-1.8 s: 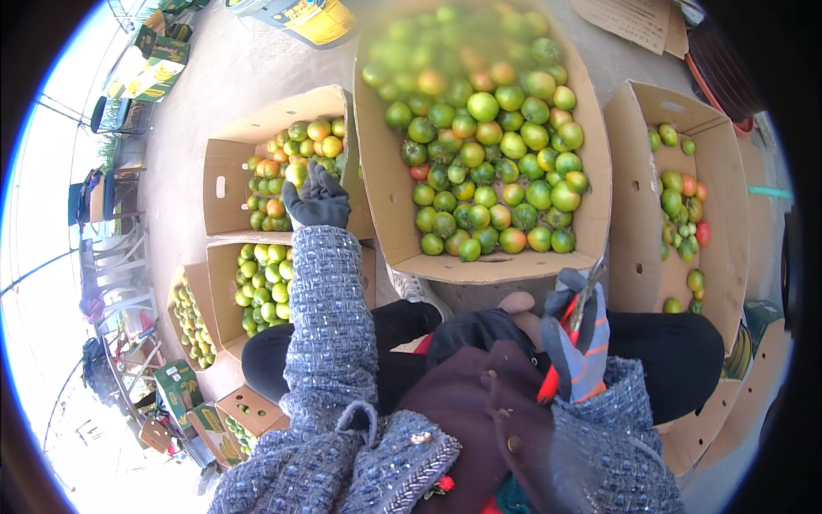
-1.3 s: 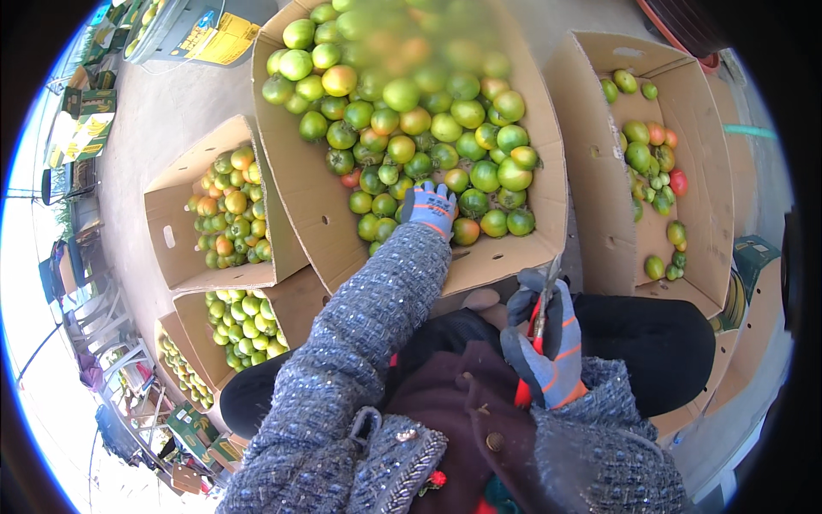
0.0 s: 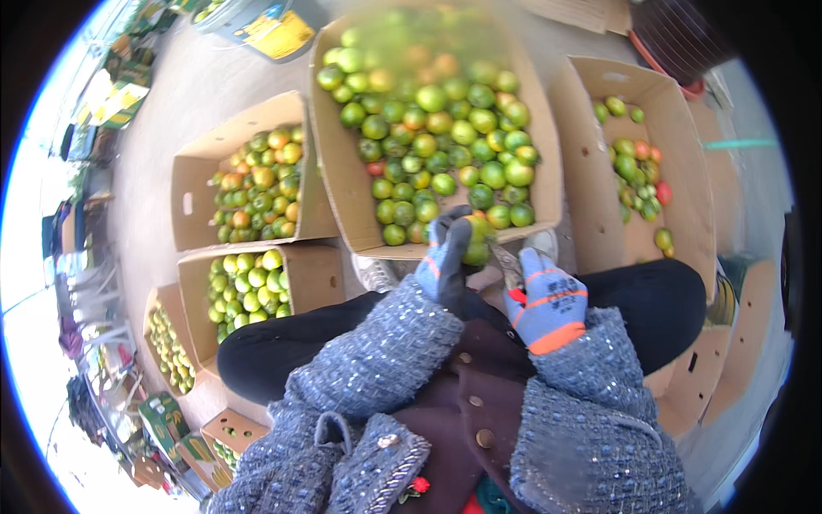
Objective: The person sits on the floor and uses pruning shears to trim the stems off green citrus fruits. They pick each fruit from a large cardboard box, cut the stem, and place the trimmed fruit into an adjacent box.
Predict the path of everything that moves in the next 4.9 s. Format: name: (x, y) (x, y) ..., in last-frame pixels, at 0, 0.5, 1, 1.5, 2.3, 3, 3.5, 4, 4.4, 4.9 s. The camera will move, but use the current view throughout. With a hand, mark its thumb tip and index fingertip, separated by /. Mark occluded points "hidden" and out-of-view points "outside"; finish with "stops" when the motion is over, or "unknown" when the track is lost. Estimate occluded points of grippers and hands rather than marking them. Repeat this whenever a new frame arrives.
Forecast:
red-handled pruning shears: (510, 275) (539, 267) (565, 263) (525, 268) (498, 295) (544, 263) (511, 280) (511, 273) (517, 286) (532, 273)
olive-green fruit: (477, 240) (231, 183) hidden hidden hidden hidden hidden hidden hidden hidden
green fruit with orange blush: (474, 218) (474, 218) (475, 223) (484, 197) (453, 261) hidden hidden hidden hidden hidden
pale green fruit: (428, 212) (428, 212) (428, 212) (428, 212) (428, 212) (422, 211) (452, 192) (485, 238) (490, 231) (296, 171)
left hand: (465, 221)/(471, 209) (241, 175)/(237, 171) (485, 239)/(464, 217) (446, 168)/(491, 177) (435, 246)/(453, 230) (417, 235)/(434, 208) (414, 195)/(465, 187) (470, 249)/(508, 217) (462, 234)/(493, 205) (334, 168)/(309, 166)
right hand: (511, 293)/(527, 256) (519, 269)/(527, 233) (545, 258)/(551, 228) (507, 282)/(532, 232) (494, 307)/(506, 277) (523, 255)/(528, 230) (487, 293)/(512, 241) (495, 293)/(521, 244) (498, 282)/(514, 251) (546, 243)/(519, 234)

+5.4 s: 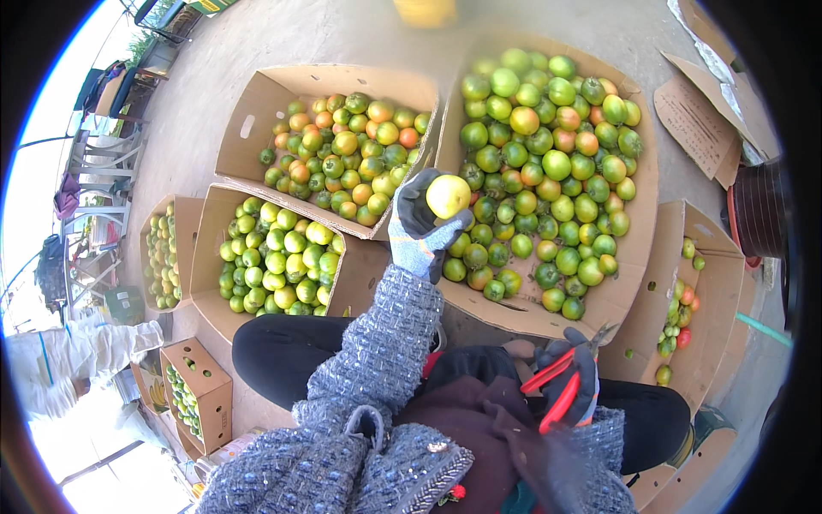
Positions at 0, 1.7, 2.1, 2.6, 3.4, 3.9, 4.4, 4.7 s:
red-handled pruning shears: (569, 370) (574, 373) (590, 386) (580, 361) (540, 403) (539, 366) (540, 357) (532, 364)
large bright green fruit: (591, 271) (591, 271) (583, 273) (577, 289) (541, 346) (533, 322) (531, 320) (525, 320)
left hand: (468, 218)/(430, 173) (543, 199)/(550, 180) (581, 288)/(575, 248) (535, 256)/(585, 241) (510, 347)/(546, 289) (503, 322)/(538, 281) (503, 318)/(539, 279) (501, 315)/(533, 288)
right hand: (585, 351)/(571, 330) (570, 359)/(572, 339) (588, 374)/(584, 352) (557, 370)/(605, 340) (546, 368)/(558, 346) (524, 373)/(554, 346) (524, 370)/(555, 343) (519, 376)/(543, 356)

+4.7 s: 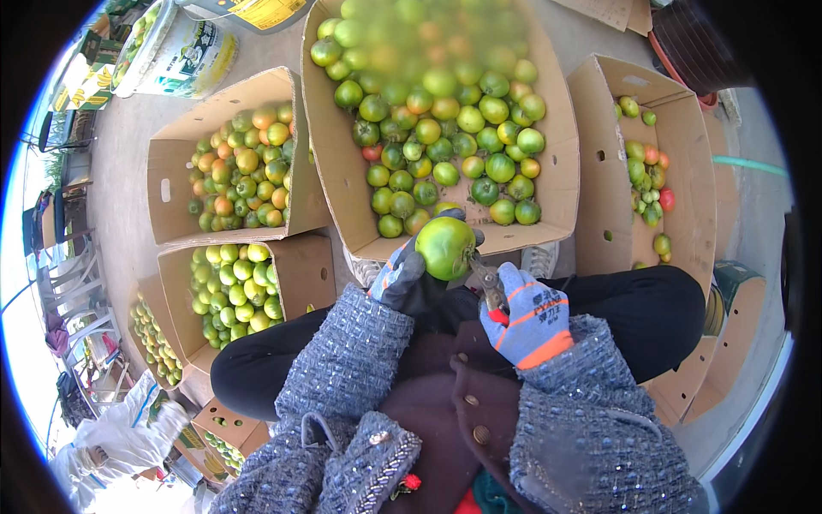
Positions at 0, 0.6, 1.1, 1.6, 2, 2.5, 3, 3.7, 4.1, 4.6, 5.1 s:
red-handled pruning shears: (491, 289) (540, 287) (538, 276) (514, 288) (532, 292) (562, 279) (567, 288) (518, 305) (505, 317) (534, 315) (533, 283)
large bright green fruit: (446, 248) (153, 485) (253, 342) hidden hidden hidden hidden hidden hidden hidden hidden
large striped green fruit: (500, 167) (500, 167) (500, 167) (500, 167) (500, 167) (487, 170) (490, 162) (464, 310) (455, 314) (410, 271) (179, 363)
left hand: (411, 254)/(455, 211) (342, 297)/(242, 274) (278, 319)/(258, 320) (271, 320)/(261, 302) (358, 152)/(374, 115) (489, 187)/(493, 155) (479, 200)/(480, 117) (466, 356)/(489, 213) (460, 363)/(493, 245) (413, 317)/(423, 199) (177, 361)/(178, 343)
right hand: (483, 307)/(500, 276) (554, 250)/(527, 239) (548, 236)/(519, 245) (513, 268)/(497, 255) (529, 270)/(514, 249) (560, 269)/(545, 248) (537, 292)/(552, 244) (510, 323)/(533, 278) (506, 337)/(516, 299) (508, 311)/(512, 279) (510, 276)/(512, 233)

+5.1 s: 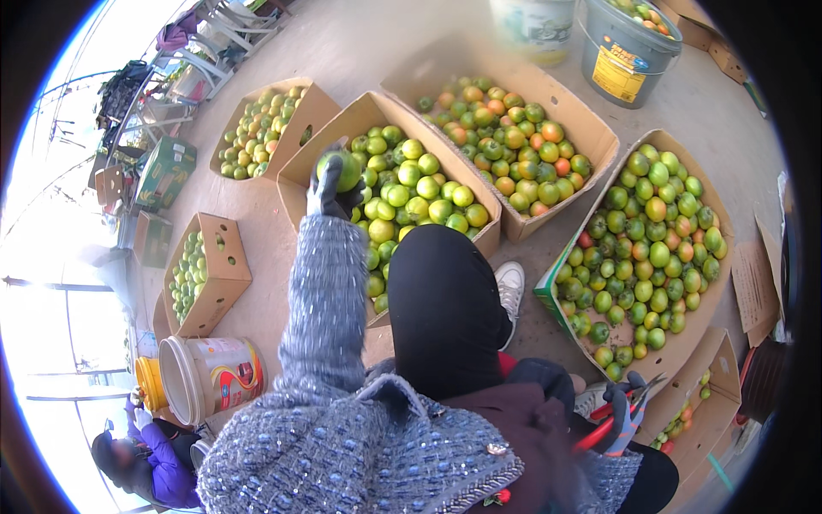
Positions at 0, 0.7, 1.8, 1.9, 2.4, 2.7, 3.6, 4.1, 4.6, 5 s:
red-handled pruning shears: (619, 411) (625, 418) (645, 418) (645, 419) (638, 417) (652, 427) (626, 410) (621, 397) (622, 402) (636, 421)
large green fruit: hidden hidden (682, 358) (681, 363) (659, 391) (652, 370) (398, 215) (379, 182) hidden hidden
left hand: (338, 167)/(341, 157) (372, 115)/(367, 113) (697, 350)/(691, 344) (691, 362)/(688, 351) (660, 409)/(672, 379) (665, 348)/(671, 356) (376, 194)/(393, 200) (355, 180)/(376, 177) (389, 184)/(383, 170) (608, 154)/(606, 141)
right hand: (618, 395)/(633, 375) (620, 403)/(641, 385) (635, 418)/(669, 404) (637, 419)/(671, 405) (622, 427)/(660, 415) (661, 413)/(660, 392) (654, 383)/(634, 378) (646, 368)/(624, 368) (649, 381)/(628, 370) (649, 416)/(632, 390)

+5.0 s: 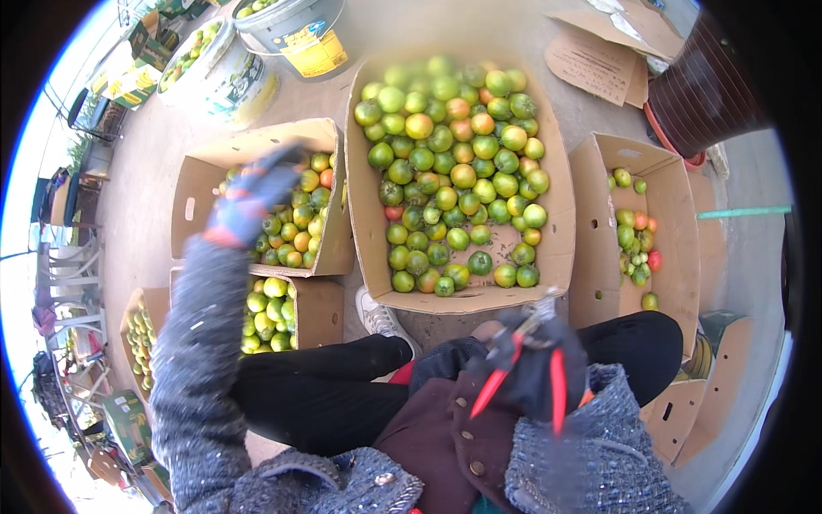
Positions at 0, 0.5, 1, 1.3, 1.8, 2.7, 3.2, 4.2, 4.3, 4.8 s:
red-handled pruning shears: (529, 347) (593, 309) (607, 305) (593, 315) (541, 295) (566, 313) (521, 327) (545, 322) (543, 325) (534, 307)
yellow-orange green fruit: (537, 181) (537, 181) (529, 175) (544, 189) (540, 284) (527, 281) (288, 214) hidden hidden hidden
yellowish olive fruit: hidden hidden hidden hidden hidden hidden hidden (439, 191) (451, 201) (490, 260)
left hand: (269, 186)/(273, 165) (491, 209)/(507, 194) (521, 204)/(512, 168) (513, 183)/(530, 194) (482, 214)/(529, 223) (529, 273)/(512, 233) (268, 211)/(291, 206) (461, 203)/(447, 170) (464, 209)/(449, 188) (457, 242)/(507, 228)
right hand: (540, 329)/(494, 327) (592, 340)/(552, 302) (587, 313)/(575, 287) (558, 323)/(572, 289) (540, 310)/(567, 274) (553, 312)/(539, 298) (511, 324)/(500, 314) (519, 333)/(518, 311) (518, 336)/(518, 311) (531, 325)/(565, 279)

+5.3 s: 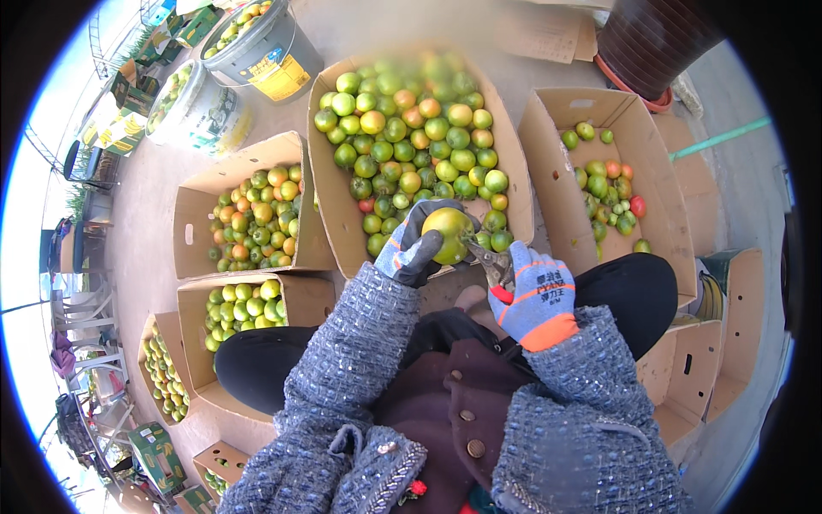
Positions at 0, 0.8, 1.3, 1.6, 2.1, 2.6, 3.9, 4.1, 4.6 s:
red-handled pruning shears: (496, 267) (519, 268) (516, 264) (496, 265) (506, 241) (514, 286) (513, 255) (503, 251) (502, 270)
dark green fruit: hidden hidden (384, 188) (413, 174) (441, 216) (394, 197) hidden hidden hidden
glossy green fruit: hidden hidden hidden hidden hidden hidden (446, 187) (462, 208) (471, 245)
left hand: (431, 237)/(455, 205) (289, 186)/(296, 180) (401, 198)/(392, 183) (384, 166)/(409, 148) (430, 230)/(429, 176) (377, 196)/(382, 179) (411, 157)/(459, 162) (418, 168)/(473, 180) (457, 223)/(474, 216)
right hand: (493, 294)/(514, 250) (484, 283)/(493, 250) (484, 281)/(495, 252) (488, 279)/(504, 223) (511, 265)/(530, 208) (488, 259)/(496, 247) (495, 267)/(521, 222) (497, 275)/(528, 226) (494, 297)/(514, 258)

